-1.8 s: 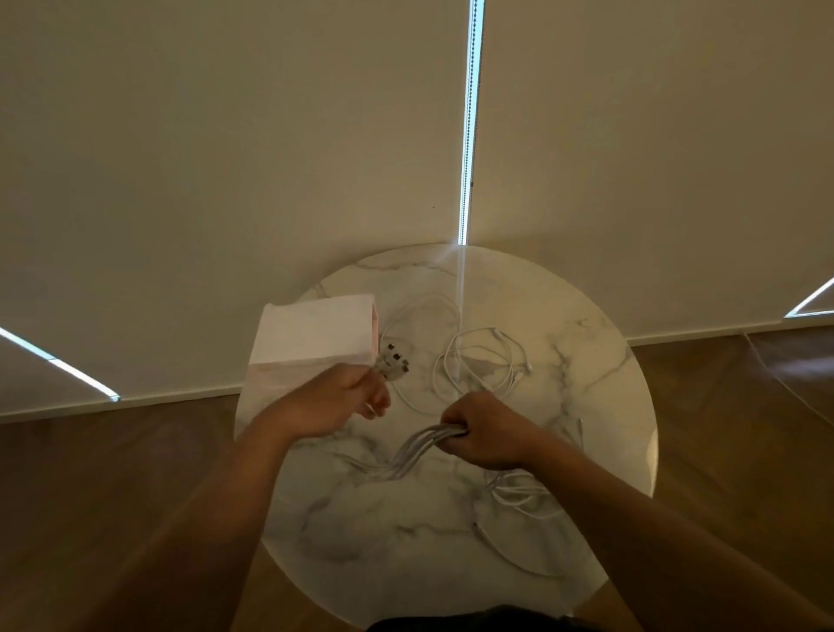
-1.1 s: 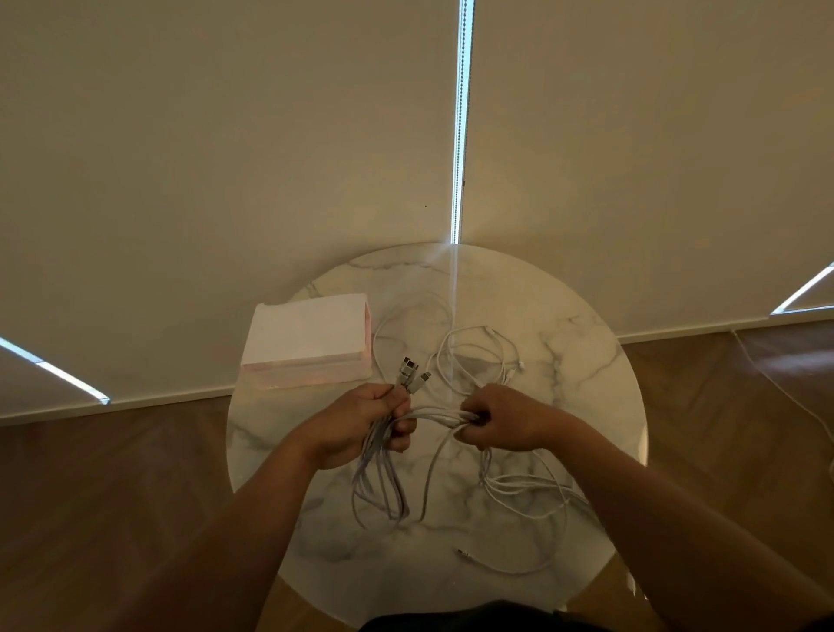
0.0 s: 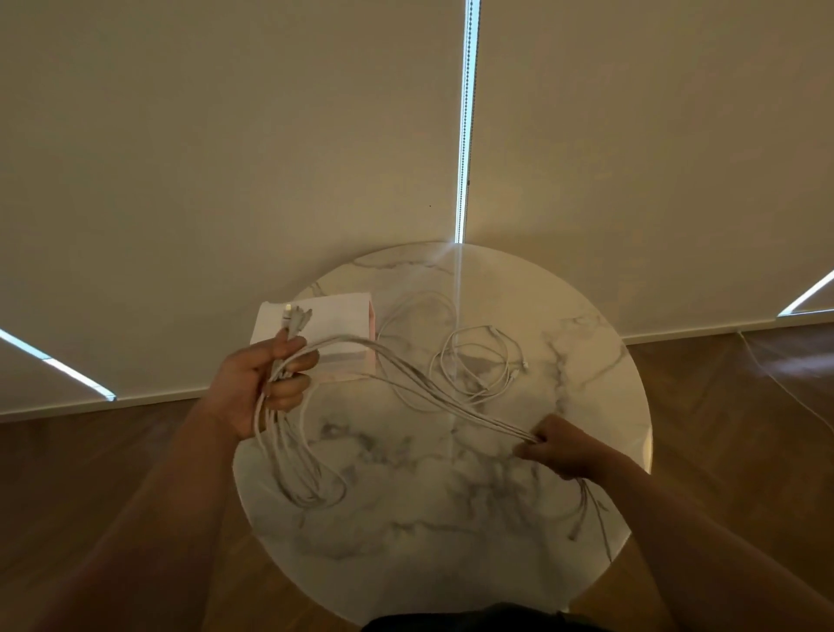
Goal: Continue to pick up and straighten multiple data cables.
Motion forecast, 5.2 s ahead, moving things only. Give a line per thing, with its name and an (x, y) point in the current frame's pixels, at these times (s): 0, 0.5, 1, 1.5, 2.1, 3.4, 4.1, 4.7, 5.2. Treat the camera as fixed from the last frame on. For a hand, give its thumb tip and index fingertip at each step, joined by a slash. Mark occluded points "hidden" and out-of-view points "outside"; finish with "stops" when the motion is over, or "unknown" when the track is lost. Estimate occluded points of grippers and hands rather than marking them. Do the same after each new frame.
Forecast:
bundle of white data cables: (365, 352) (372, 459) (401, 480) (410, 469) (413, 461) (396, 476) (417, 468) (397, 464) (417, 468)
white data cable: (417, 345) (417, 345) (417, 345) (417, 345) (425, 307) (417, 333) (435, 331) (413, 342) (436, 364)
left hand: (299, 345)/(305, 354) (326, 427)/(323, 455) (335, 386)/(342, 408) (357, 389)/(362, 408) (368, 387)/(382, 410) (388, 372)/(407, 380) (395, 375)/(414, 385) (402, 373)/(419, 387) (411, 377)/(423, 396)
right hand: (514, 452)/(543, 463) (526, 476)/(550, 487) (540, 485)/(534, 464) (491, 403)/(492, 400) (478, 352)/(477, 353) (436, 386)/(428, 397) (469, 366)/(460, 355) (412, 405)/(407, 395) (418, 363)/(427, 373)

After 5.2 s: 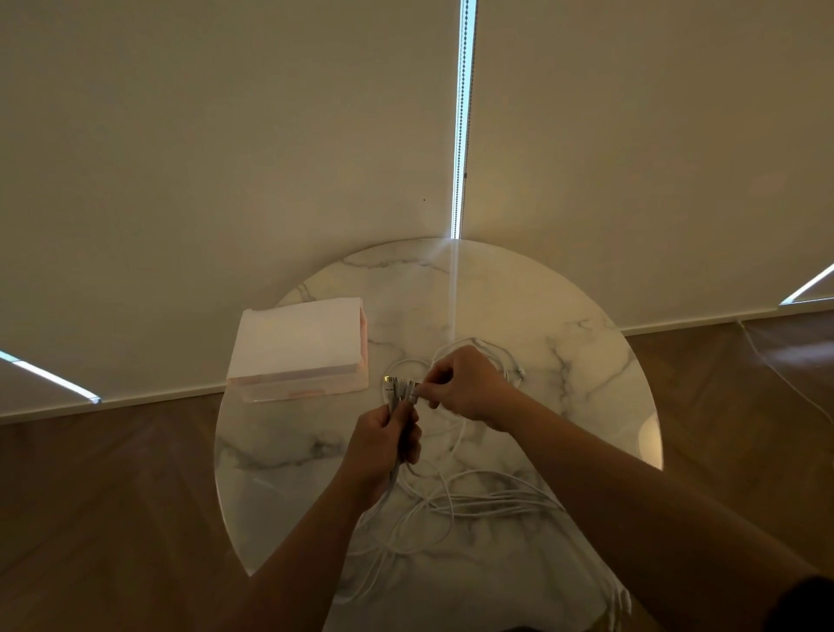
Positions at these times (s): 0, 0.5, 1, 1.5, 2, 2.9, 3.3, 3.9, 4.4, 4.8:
bundle of white data cables: (414, 506) (417, 506) (396, 528) (410, 515) (420, 512) (421, 515) (426, 513) (425, 512) (375, 534) (384, 509)
white data cable: (437, 437) (440, 441) (414, 440) (436, 435) (497, 440) (535, 453) (554, 435) (574, 343) (570, 418) (547, 408)
left hand: (406, 403)/(420, 423) (391, 397)/(406, 415) (336, 369)/(349, 382) (326, 370)/(337, 385) (356, 390)/(364, 410) (351, 395)/(360, 415) (356, 394)/(366, 415) (356, 396)/(366, 417) (361, 369)/(375, 386) (340, 341)/(354, 358)
right hand: (414, 387)/(424, 397) (407, 372)/(414, 377) (451, 456)/(442, 455) (505, 445)/(499, 440) (501, 361)/(486, 360) (576, 425)/(569, 435) (569, 350)/(552, 355) (568, 340)/(561, 338) (376, 502)/(363, 441) (347, 483)/(363, 513)

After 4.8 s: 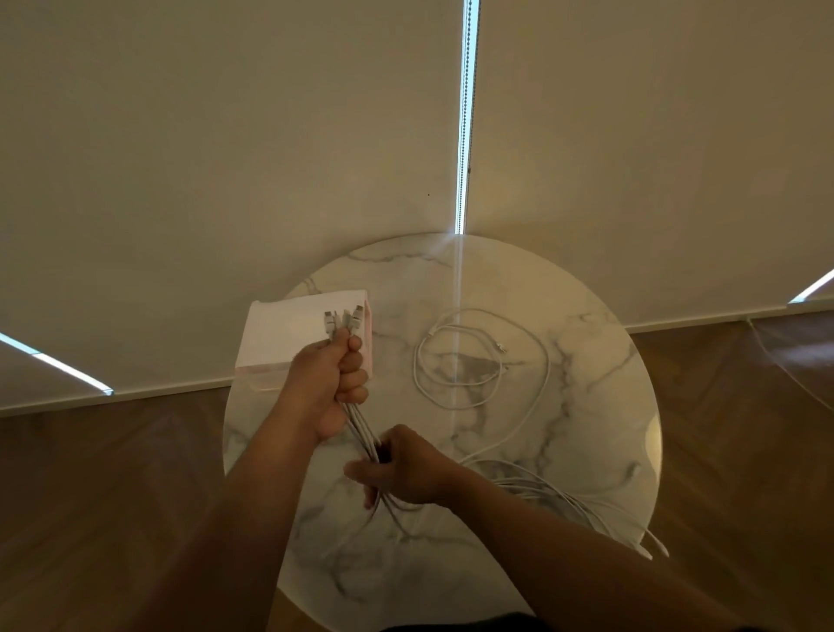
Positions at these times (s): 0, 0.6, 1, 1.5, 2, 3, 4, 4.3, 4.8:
bundle of white data cables: (384, 489) (427, 487) (420, 485) (414, 464) (431, 468) (377, 461) (370, 343) (385, 415) (416, 531)
white data cable: (541, 391) (508, 423) (501, 431) (513, 429) hidden hidden hidden hidden hidden
left hand: (343, 328)/(356, 344) (248, 299)/(262, 313) (195, 300)/(207, 314) (178, 291)/(198, 312) (423, 409)/(420, 439) (405, 396)/(388, 419) (344, 354)/(338, 355) (350, 411)/(345, 413) (328, 395)/(333, 415)
right hand: (349, 464)/(364, 493) (433, 516)/(459, 546) (433, 521)/(458, 529) (457, 487)/(485, 504) (439, 449)/(465, 462) (477, 389)/(488, 396) (522, 375)/(554, 388) (545, 472)/(568, 479) (538, 545)/(554, 499)

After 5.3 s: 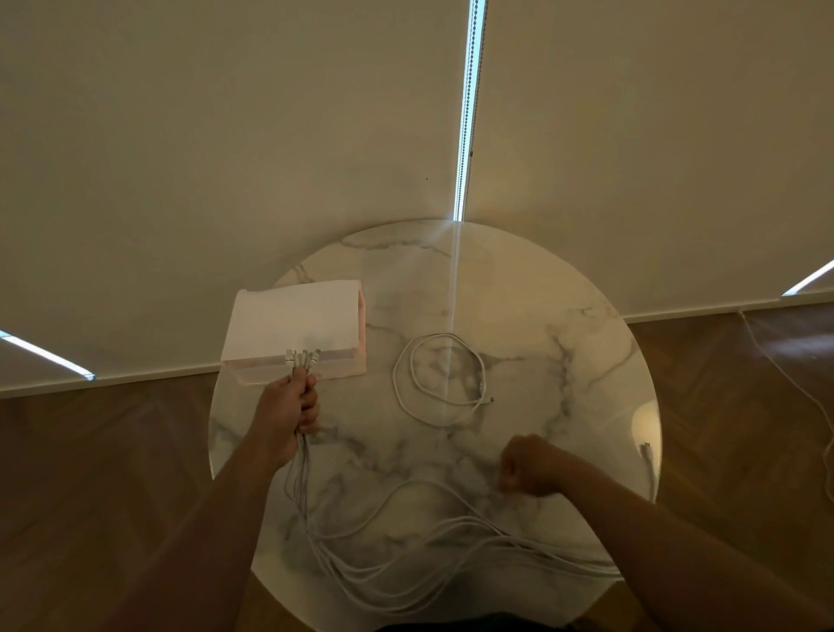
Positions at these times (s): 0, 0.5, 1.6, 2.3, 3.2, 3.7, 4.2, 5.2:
bundle of white data cables: (424, 554) (429, 549) (420, 564) (401, 566) (399, 579) (389, 568) (371, 546) (371, 569)
white data cable: (440, 379) (439, 371) (476, 432) (467, 396) (488, 434) (488, 466) (496, 472) (489, 490)
left hand: (301, 369)/(312, 385) (332, 375)/(343, 395) (365, 372)/(387, 388) (370, 364)/(401, 391) (370, 365)/(386, 387) (376, 361)/(390, 380) (360, 340)/(375, 361) (361, 343)/(376, 362)
right hand: (498, 482)/(513, 480) (478, 416)/(481, 411) (459, 376)/(442, 367) (396, 418)/(388, 417) (389, 472)/(402, 496) (362, 473)/(368, 483) (352, 471)/(358, 469) (369, 444)/(356, 478)

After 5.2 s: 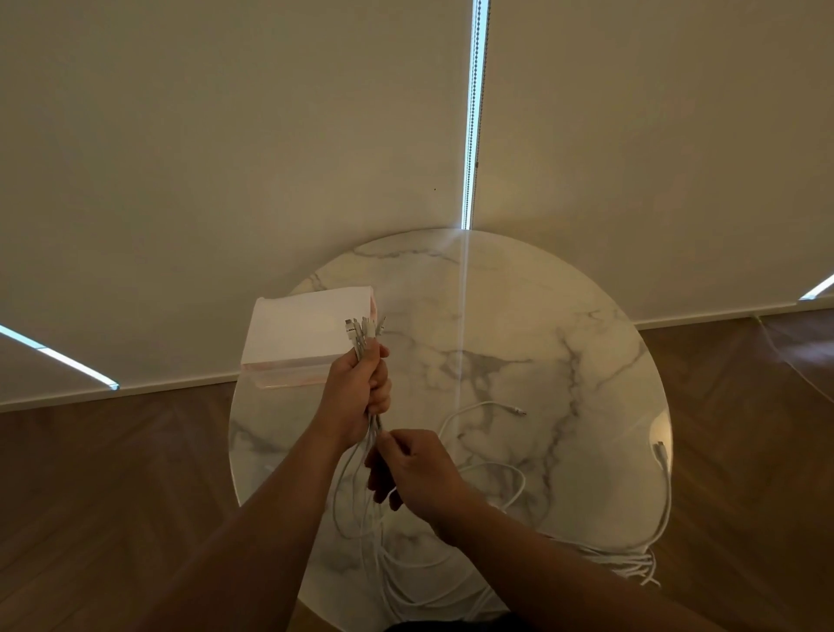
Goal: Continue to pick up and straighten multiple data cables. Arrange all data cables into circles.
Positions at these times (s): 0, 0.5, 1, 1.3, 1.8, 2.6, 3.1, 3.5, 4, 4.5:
bundle of white data cables: (384, 554) (390, 558) (402, 533) (415, 486) (408, 502) (441, 501) (419, 438) (399, 394) (402, 420) (395, 477)
white data cable: (493, 465) (495, 466) (488, 461) (496, 437) (534, 435) hidden hidden hidden hidden hidden
left hand: (374, 342)/(388, 359) (377, 329)/(391, 348) (371, 332)/(385, 349) (274, 299)/(279, 305) (283, 314)/(289, 335) (463, 458)/(461, 486) (388, 419)/(381, 437) (341, 385)/(335, 402) (348, 399)/(345, 416) (411, 368)/(404, 395)
right hand: (382, 435)/(369, 468) (361, 476)/(355, 457) (369, 443)/(377, 475) (415, 531)/(441, 551) (469, 518)/(497, 519) (474, 482)/(491, 489) (511, 494)/(534, 501) (534, 502)/(563, 502) (560, 520)/(586, 530) (445, 478)/(436, 409)

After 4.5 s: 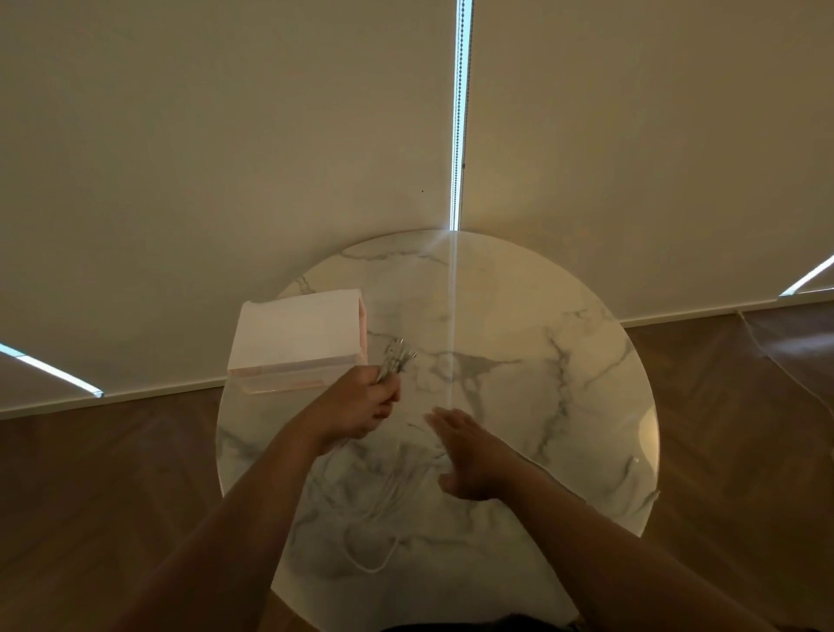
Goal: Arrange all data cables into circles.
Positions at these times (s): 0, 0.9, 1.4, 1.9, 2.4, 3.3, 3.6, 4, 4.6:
bundle of white data cables: (384, 482) (355, 474) (395, 385) (442, 227) (433, 248) (432, 159) (391, 148) (386, 110) (396, 148)
left hand: (400, 372)/(393, 400) (391, 270)/(399, 293) (305, 206)/(321, 217) (252, 253)/(237, 243) (355, 315)/(378, 365) (256, 97)/(254, 162) (205, 84)/(207, 153) (175, 132)/(190, 191) (216, 190)/(225, 238)
right hand: (435, 481)/(426, 412) (373, 394)/(358, 386) (374, 407)/(401, 437) (435, 241)/(482, 263) (407, 270)/(460, 274) (499, 233)/(545, 247) (492, 221)/(543, 226) (508, 140)/(548, 163) (511, 148)/(548, 174)

